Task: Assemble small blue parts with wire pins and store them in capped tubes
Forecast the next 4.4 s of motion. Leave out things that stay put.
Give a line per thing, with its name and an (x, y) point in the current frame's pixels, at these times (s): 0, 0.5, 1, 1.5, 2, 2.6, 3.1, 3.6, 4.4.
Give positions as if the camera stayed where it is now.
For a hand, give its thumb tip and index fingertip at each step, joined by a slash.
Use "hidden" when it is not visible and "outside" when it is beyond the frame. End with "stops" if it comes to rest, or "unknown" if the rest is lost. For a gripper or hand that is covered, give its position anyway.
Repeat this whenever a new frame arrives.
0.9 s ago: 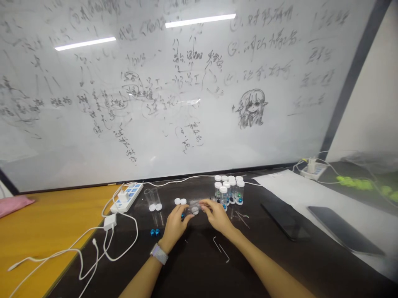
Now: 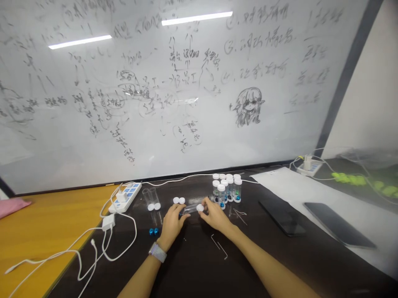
clear plastic tube: (190, 209) (190, 209) (190, 211) (189, 208) (212, 211) (229, 199) stops
white tube cap: (200, 208) (199, 207) (197, 208) (197, 200) (208, 192) (229, 188) stops
small blue part: (156, 232) (156, 232) (156, 232) (156, 232) (156, 232) (156, 232) (159, 231) (184, 220) (189, 218)
left hand: (188, 214)/(188, 206) (188, 214)/(188, 205) (188, 214)/(190, 207) (190, 211)/(190, 203) (197, 219)/(198, 219) (163, 216)/(161, 219) (161, 235)/(162, 229) (185, 223)/(185, 220) (190, 220)/(192, 216)
right hand: (202, 212)/(201, 206) (201, 210)/(197, 203) (197, 210)/(197, 209) (196, 205)/(196, 195) (207, 200)/(209, 198) (227, 194)/(229, 190) (220, 194)/(221, 198) (243, 220)/(245, 220) (237, 219)/(243, 221)

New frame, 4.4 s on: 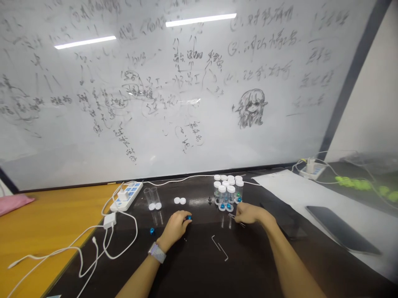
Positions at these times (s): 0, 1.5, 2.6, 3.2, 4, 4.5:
small blue part: (190, 218) (197, 219) (198, 220) (194, 217) stops
thin wire pin: (233, 216) (198, 212) (198, 214) (192, 206) stops
left hand: (191, 220)/(193, 216) (198, 221)/(199, 216) (200, 225)/(201, 220) (195, 217)/(195, 212) stops
right hand: (238, 221)/(244, 223) (199, 209)/(197, 209) (198, 213)/(198, 217) (198, 211)/(197, 207) (191, 239)/(187, 242) (196, 210)/(197, 211)

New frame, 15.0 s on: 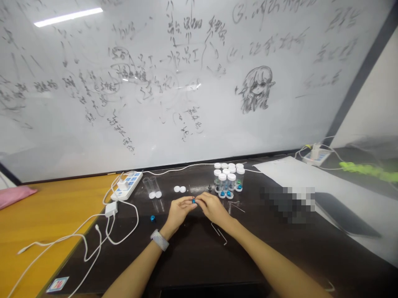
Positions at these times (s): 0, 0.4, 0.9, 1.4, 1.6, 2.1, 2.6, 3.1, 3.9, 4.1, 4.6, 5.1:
metal hex key: (215, 228) (215, 228) (215, 228) (215, 228) (215, 228) (215, 228) (209, 227) (201, 194) (198, 197) (199, 197) (198, 200) (198, 201)
right hand: (197, 200)/(195, 202) (198, 201)/(195, 204) (197, 202)/(197, 207) (197, 202)/(197, 206) (198, 202)/(197, 205) (205, 204)/(205, 207) (213, 229)/(212, 231) (199, 195)/(200, 195) (196, 197)/(197, 197) (196, 198)/(196, 198) (196, 200)/(196, 200) (196, 199)/(198, 201)

